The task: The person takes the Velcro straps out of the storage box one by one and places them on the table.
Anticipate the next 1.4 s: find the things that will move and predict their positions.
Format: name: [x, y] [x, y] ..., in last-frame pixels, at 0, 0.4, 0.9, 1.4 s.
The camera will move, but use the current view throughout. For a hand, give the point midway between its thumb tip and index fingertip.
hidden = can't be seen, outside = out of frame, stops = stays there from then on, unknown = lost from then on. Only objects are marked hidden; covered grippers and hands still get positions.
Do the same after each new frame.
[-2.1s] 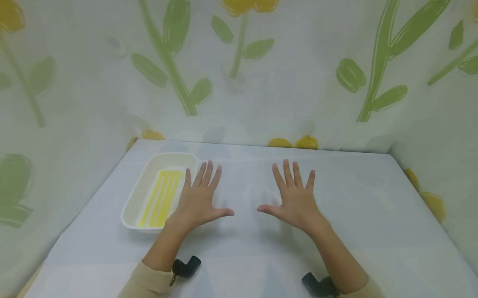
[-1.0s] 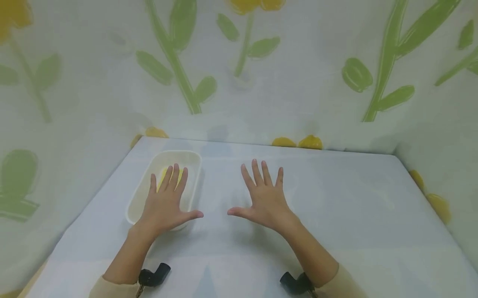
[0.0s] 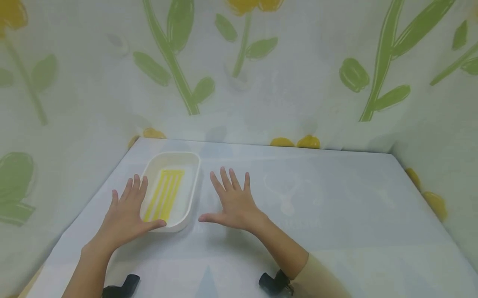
left hand: [152, 200] [139, 201] [133, 199] [137, 204]

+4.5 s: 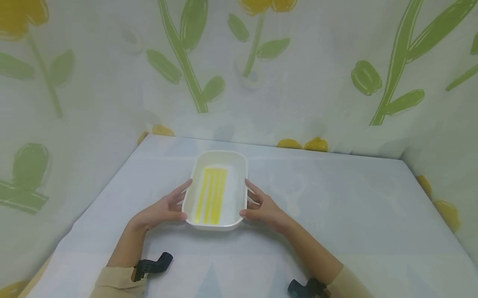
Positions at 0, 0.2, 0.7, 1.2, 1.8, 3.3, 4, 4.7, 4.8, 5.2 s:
white plastic storage box: [217, 190] [220, 190] [228, 190] [236, 191] [244, 193] [268, 202] [276, 205] stops
left hand: [189, 200] [193, 200] [201, 200] [209, 200] [217, 202] [239, 209] [247, 212] [248, 208] [248, 206] [250, 203]
right hand: [240, 196] [244, 197] [253, 198] [260, 199] [270, 201] [294, 211] [304, 214] [311, 209] [313, 209] [317, 204]

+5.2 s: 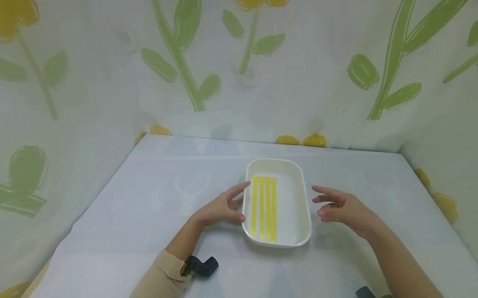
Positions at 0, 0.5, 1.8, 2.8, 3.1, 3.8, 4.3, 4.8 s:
yellow Velcro strap: [254, 206] [254, 206] [254, 206] [256, 206] [256, 205] [253, 195] [255, 185] [256, 180]
right hand: [314, 200] [298, 183] [263, 165] [255, 184] [254, 185] [251, 175] [252, 161] [250, 159]

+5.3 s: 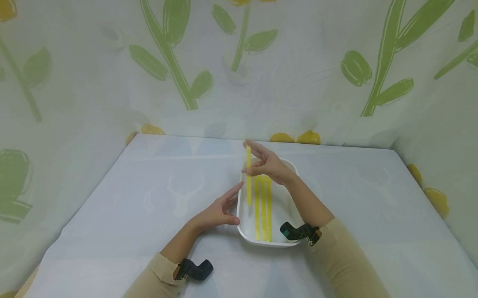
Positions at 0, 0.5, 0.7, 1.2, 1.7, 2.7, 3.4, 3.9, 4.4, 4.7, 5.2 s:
yellow Velcro strap: [249, 174] [258, 162] [259, 161] [272, 154] [292, 156] [325, 177] [315, 199] [312, 205] stops
right hand: [245, 156] [258, 145] [259, 143] [273, 137] [293, 138] [325, 160] [311, 183] [308, 189] [308, 193] stops

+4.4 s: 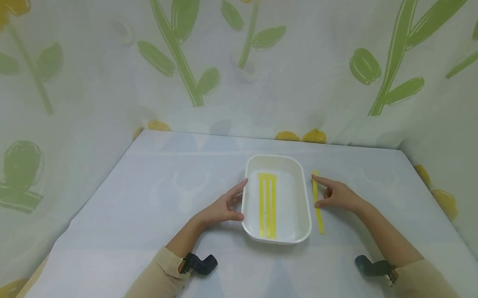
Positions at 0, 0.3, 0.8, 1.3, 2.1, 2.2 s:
right hand: [313, 191] [312, 194] [312, 193] [306, 183] [287, 164] [282, 165]

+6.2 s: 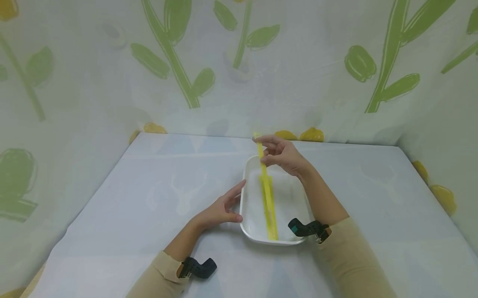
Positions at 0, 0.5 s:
yellow Velcro strap: [264, 171] [280, 161]
right hand: [257, 151] [276, 143]

